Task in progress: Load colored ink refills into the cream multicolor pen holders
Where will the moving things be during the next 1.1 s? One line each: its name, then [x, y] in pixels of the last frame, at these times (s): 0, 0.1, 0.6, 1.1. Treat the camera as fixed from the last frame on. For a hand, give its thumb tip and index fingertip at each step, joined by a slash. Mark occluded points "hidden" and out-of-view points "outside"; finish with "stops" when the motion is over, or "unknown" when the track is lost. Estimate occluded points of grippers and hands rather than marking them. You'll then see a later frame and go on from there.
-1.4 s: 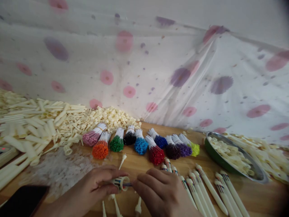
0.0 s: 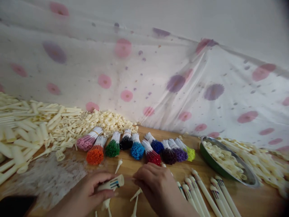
cream multicolor pen holder: [112, 183] [111, 180] [107, 174] [108, 174]
metal tweezers: [130, 178] [136, 169] [138, 181] [141, 184]
left hand: [114, 190]/[120, 178] [114, 186]/[119, 176] [113, 177]/[115, 168] [114, 177]/[115, 170]
right hand: [136, 178]/[134, 183] [139, 173]/[138, 174] [142, 169]/[145, 172] [161, 151]/[160, 156]

